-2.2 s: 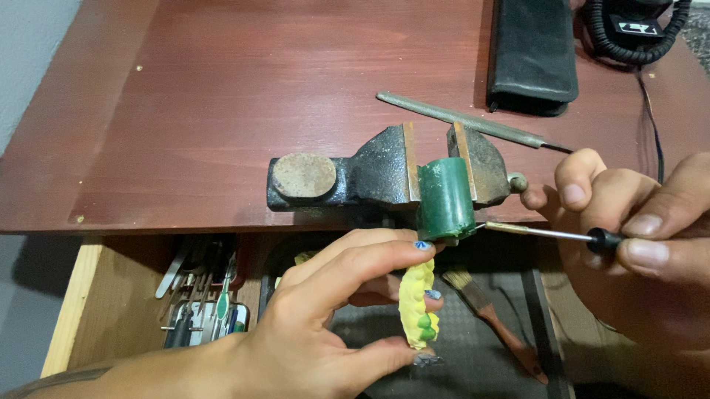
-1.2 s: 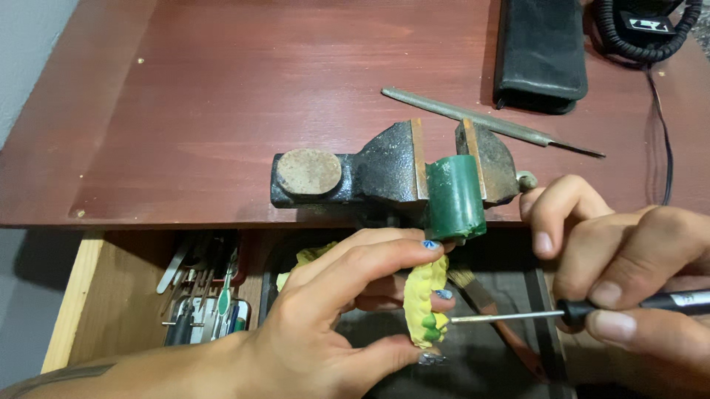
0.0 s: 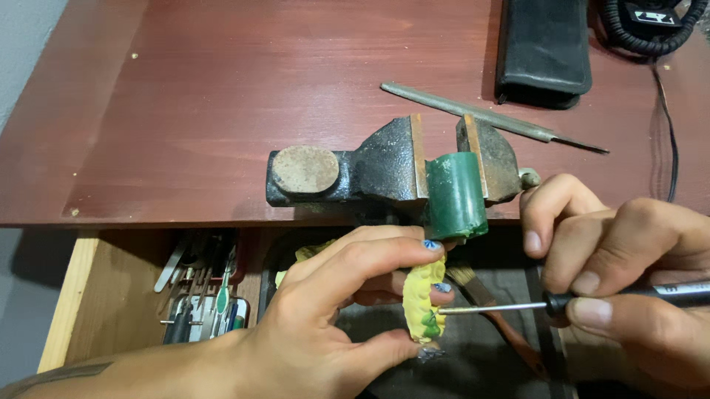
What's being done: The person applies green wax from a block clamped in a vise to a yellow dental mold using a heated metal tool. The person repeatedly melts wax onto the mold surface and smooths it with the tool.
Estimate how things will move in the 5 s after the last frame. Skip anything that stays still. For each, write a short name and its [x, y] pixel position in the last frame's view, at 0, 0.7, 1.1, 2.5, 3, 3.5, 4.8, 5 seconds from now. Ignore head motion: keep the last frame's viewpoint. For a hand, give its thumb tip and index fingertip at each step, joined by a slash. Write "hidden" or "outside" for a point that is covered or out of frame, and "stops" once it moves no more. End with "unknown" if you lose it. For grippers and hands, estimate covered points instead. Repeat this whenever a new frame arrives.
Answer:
right hand: [577, 296]/[593, 294] [585, 302]/[600, 296] [589, 298]/[603, 297] [586, 306]/[602, 300] [592, 310]/[608, 302] [592, 312]/[608, 303] [595, 309]/[611, 300] [597, 305]/[610, 297]

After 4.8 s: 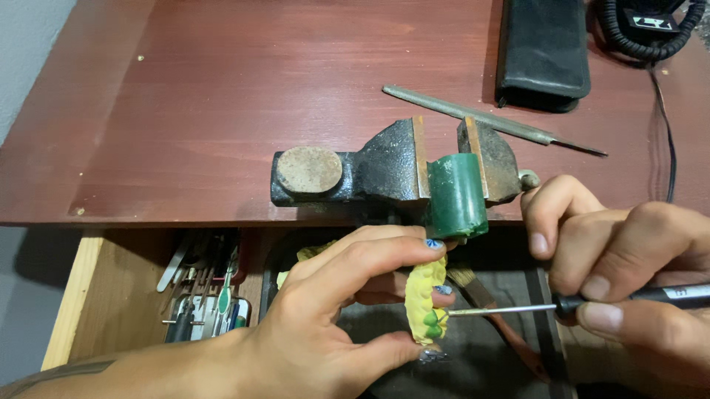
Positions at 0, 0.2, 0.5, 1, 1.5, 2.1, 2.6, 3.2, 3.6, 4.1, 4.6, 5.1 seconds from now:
yellow dental mold: [423, 299] [423, 299] [425, 316] [417, 323] [416, 317] [418, 315] [420, 325] [419, 331] [418, 334] [417, 335] [410, 315] [406, 311]
black-handled heated wax tool: [576, 306] [577, 303] [643, 257] [627, 237] [622, 235] [621, 234] [620, 235] [622, 237] [622, 238] [619, 236] [626, 245] [568, 321]
left hand: [434, 336]/[431, 249] [433, 339]/[432, 248] [432, 349]/[439, 259] [418, 376]/[424, 261] [433, 360]/[415, 263] [439, 353]/[417, 265] [435, 362]/[423, 282] [432, 359]/[424, 288] [434, 371]/[423, 290] [430, 373]/[421, 290] [440, 368]/[404, 265] [437, 350]/[396, 268]
right hand: [593, 307]/[609, 298] [595, 303]/[607, 295] [674, 254]/[690, 245] [653, 247]/[675, 227] [646, 239]/[667, 224] [649, 239]/[670, 224] [650, 247]/[673, 230] [647, 241]/[670, 232] [649, 246]/[671, 229] [648, 241]/[670, 232] [664, 255]/[673, 243] [583, 329]/[602, 306]

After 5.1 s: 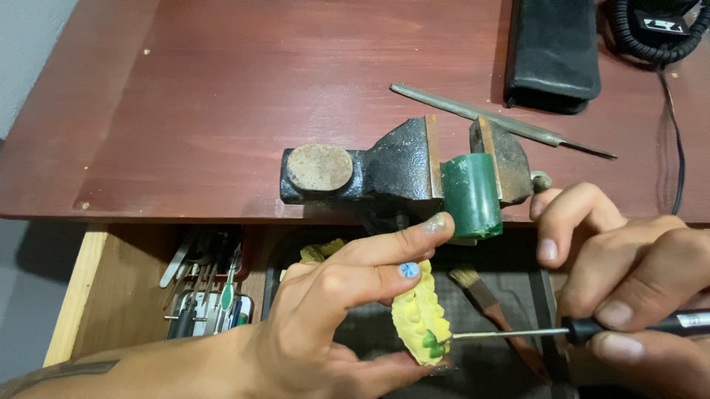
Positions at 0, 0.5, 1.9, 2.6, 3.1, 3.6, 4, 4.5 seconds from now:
black-handled heated wax tool: [585, 329] [572, 333] stops
right hand: [600, 338]/[621, 315] [584, 346]/[607, 325] [585, 338]/[603, 316] [593, 343]/[608, 318] [581, 335]/[607, 316] [580, 340]/[602, 322] [589, 337]/[607, 319] [586, 337]/[609, 318]

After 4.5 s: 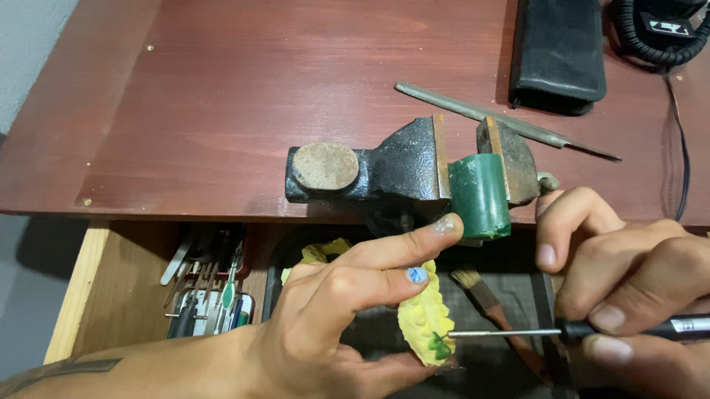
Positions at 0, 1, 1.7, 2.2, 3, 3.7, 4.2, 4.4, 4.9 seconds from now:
yellow dental mold: [425, 316] [424, 316] [424, 316] [424, 316] [424, 317] [424, 359] [439, 335] [433, 327] [498, 384]
black-handled heated wax tool: [579, 330] [580, 329] [582, 331] [584, 329] [587, 332] [643, 303] [698, 311] [697, 317] outside
left hand: [454, 355]/[410, 285] [453, 355]/[413, 281] [451, 357]/[414, 283] [450, 358]/[413, 281] [453, 357]/[412, 283] outside/[417, 272] [431, 396]/[464, 242] [418, 373]/[460, 246] outside/[522, 319]
right hand: [593, 339]/[617, 321] [596, 336]/[615, 320] [595, 336]/[619, 317] [598, 338]/[622, 319] [602, 342]/[625, 319] [655, 293]/[671, 289] outside outside outside

